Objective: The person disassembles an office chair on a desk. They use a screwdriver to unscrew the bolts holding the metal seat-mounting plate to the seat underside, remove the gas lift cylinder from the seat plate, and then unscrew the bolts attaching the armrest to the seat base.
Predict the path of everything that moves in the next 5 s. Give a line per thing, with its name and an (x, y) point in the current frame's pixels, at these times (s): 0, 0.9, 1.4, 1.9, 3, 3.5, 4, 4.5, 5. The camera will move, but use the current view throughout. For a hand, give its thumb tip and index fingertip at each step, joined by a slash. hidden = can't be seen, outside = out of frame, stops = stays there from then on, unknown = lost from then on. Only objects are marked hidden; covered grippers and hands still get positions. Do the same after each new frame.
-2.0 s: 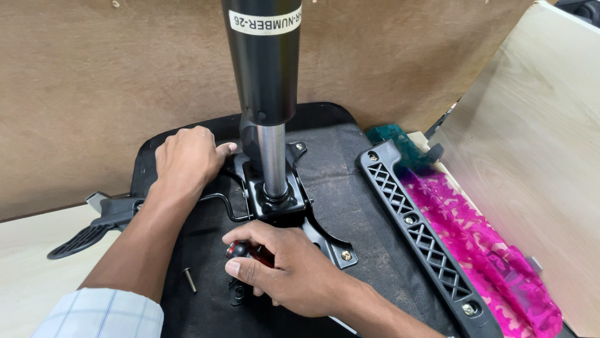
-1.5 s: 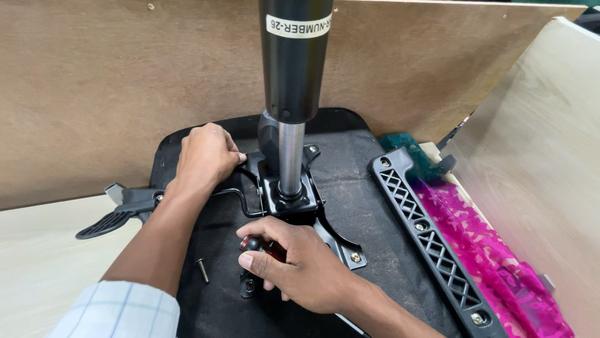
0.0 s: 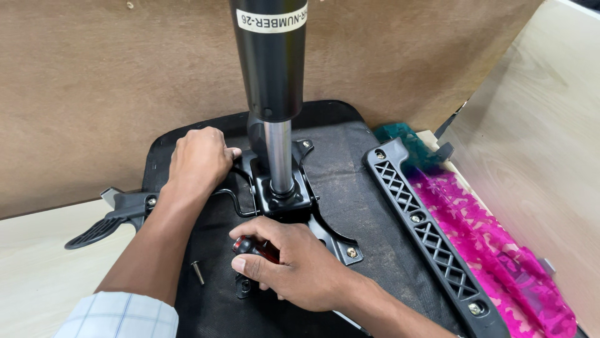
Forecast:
left hand: (238, 152)/(219, 156) (234, 148)/(216, 149) (236, 148)/(226, 149) (236, 160)/(233, 148) (238, 148)/(222, 158) stops

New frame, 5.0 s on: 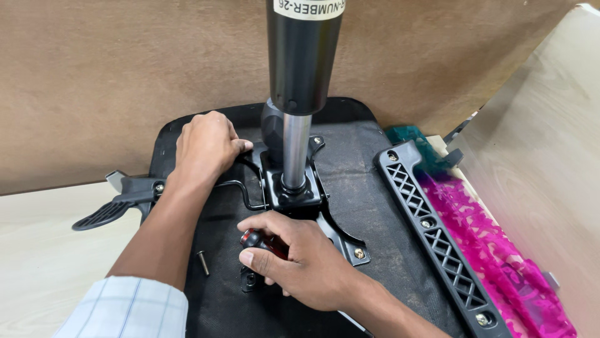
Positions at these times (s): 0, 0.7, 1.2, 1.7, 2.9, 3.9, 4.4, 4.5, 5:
red and black screwdriver: (274, 247) (277, 246) (279, 251) (274, 256) (274, 257) (275, 260) (275, 261) (276, 262) (284, 266)
silver bolt: hidden hidden hidden hidden hidden (227, 129) (232, 179) (224, 198) (235, 222)
left hand: (248, 148)/(234, 146) (251, 147)/(242, 143) (259, 146)/(233, 152) (247, 140)/(244, 139) (248, 139)/(232, 148) (245, 121)/(225, 136) (248, 174)/(233, 183) (235, 196)/(220, 199) (235, 225)/(221, 226)
right hand: (242, 255)/(241, 233) (245, 255)/(244, 229) (248, 261)/(245, 234) (246, 281)/(243, 236) (243, 280)/(244, 237) (248, 281)/(245, 239) (250, 282)/(249, 240) (250, 285)/(248, 239) (269, 282)/(258, 235)

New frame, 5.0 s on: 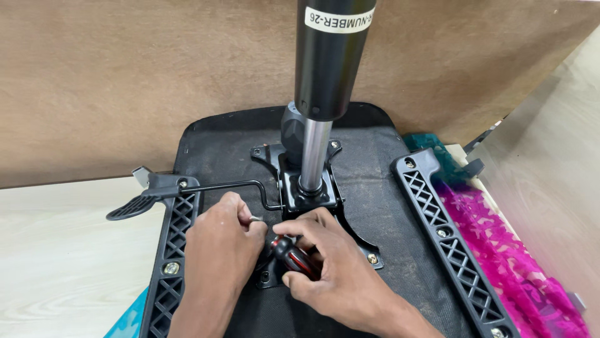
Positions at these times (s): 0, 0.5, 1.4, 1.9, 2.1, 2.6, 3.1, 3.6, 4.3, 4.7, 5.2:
red and black screwdriver: (303, 264) (393, 227) (444, 195) (461, 202) (462, 211) (465, 235) (444, 211) (443, 212) (448, 205) (441, 213) (443, 221)
black metal seat plate with gas lift cylinder: (310, 186) (310, 186) (310, 186) (310, 186) (310, 186) (310, 186) (310, 186) (310, 186) (310, 186) (321, 184) (323, 183)
silver bolt: (254, 220) (286, 219) stops
silver bolt: (372, 258) (372, 258) hidden hidden hidden hidden hidden hidden (394, 259) (400, 265) (406, 270)
left hand: (255, 223)/(242, 223) (267, 222)/(257, 210) (395, 255)/(390, 246) (395, 256)/(392, 245) (393, 261)/(390, 249) (389, 263)/(382, 254) (390, 263)/(381, 252) (390, 260)/(379, 247) (356, 226)/(327, 200) (350, 155)/(331, 167) (363, 121)/(349, 165)
right hand: (288, 279)/(278, 233) (380, 209)/(380, 170) (490, 174)/(476, 131) (525, 164)/(464, 179) (519, 182)/(466, 199) (506, 201)/(460, 235) (501, 173)/(442, 183) (431, 202)/(474, 157) (431, 206)/(475, 157) (442, 203)/(454, 155) (422, 214)/(456, 169)

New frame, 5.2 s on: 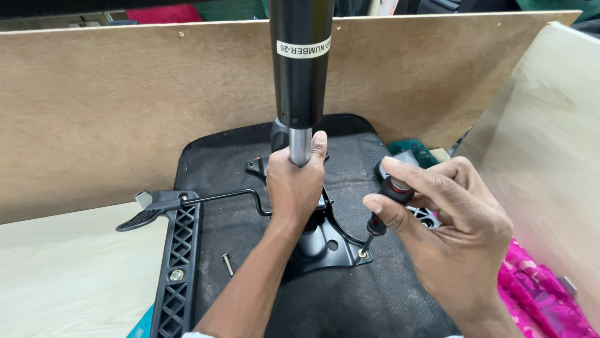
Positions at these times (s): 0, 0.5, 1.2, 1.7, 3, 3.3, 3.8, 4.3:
red and black screwdriver: (387, 207) (406, 198) (411, 180) (417, 172) (418, 181) (419, 186) (411, 190) (392, 130)
left hand: (325, 131)/(319, 171) (324, 127)/(316, 157) (326, 138)/(320, 167) (329, 144)/(320, 175) (361, 253)/(357, 245) (347, 238)/(340, 228) (334, 250)/(329, 233) (329, 239)/(302, 205)
right hand: (372, 203)/(391, 163) (402, 196)/(423, 154) (402, 176)/(430, 122) (400, 178)/(438, 115) (413, 175)/(444, 142) (417, 175)/(446, 148) (407, 179)/(451, 152) (381, 125)/(422, 102)

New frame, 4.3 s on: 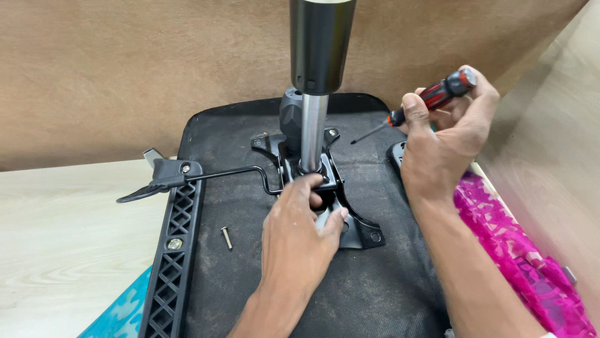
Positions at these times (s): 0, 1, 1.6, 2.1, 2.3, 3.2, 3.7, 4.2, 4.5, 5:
red and black screwdriver: (422, 102) (400, 93) (391, 86) (389, 87) (390, 88) (381, 89) (364, 94) (390, 97) (402, 108) (399, 104)
black metal seat plate with gas lift cylinder: (309, 168) (312, 171) (313, 169) (313, 167) (312, 168) (312, 167) (310, 165) (310, 164) (309, 157) (306, 155)
left hand: (344, 215)/(318, 179) (342, 114)/(333, 153) (347, 119)/(331, 155) (348, 123)/(331, 154) (347, 130)/(329, 154) (345, 133)/(327, 155) (341, 133)/(331, 150) (335, 132)/(326, 148) (336, 125)/(330, 139) (331, 120)/(327, 134)
right hand: (410, 95)/(460, 70) (387, 86)/(438, 60) (380, 81)/(419, 48) (381, 89)/(411, 50) (385, 89)/(413, 51) (375, 84)/(398, 61) (356, 90)/(365, 81) (418, 65)/(405, 80) (439, 75)/(421, 94) (429, 66)/(415, 92)

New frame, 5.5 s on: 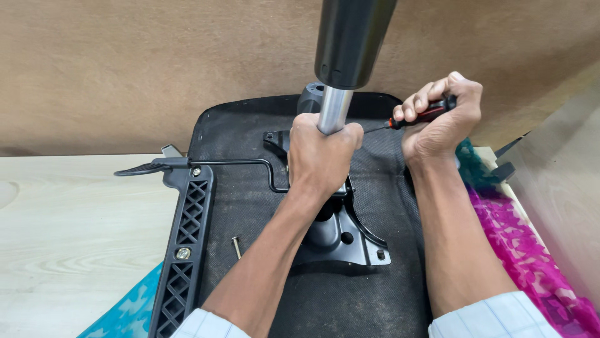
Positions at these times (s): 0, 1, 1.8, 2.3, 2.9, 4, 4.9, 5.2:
red and black screwdriver: (420, 115) (394, 94) (400, 102) (402, 102) (411, 100) (396, 103) (396, 100) (381, 105)
left hand: (353, 133)/(344, 149) (353, 139)/(344, 155) (352, 145)/(343, 161) (351, 146)/(343, 161) (353, 146)/(345, 159) (351, 146)/(345, 160) (347, 136)/(339, 155) (352, 122)/(345, 158)
right hand: (460, 75)/(439, 96) (406, 76)/(418, 73) (426, 53)/(425, 89) (446, 44)/(435, 63) (445, 52)/(430, 78) (389, 82)/(413, 89) (451, 14)/(428, 72) (409, 27)/(411, 77)

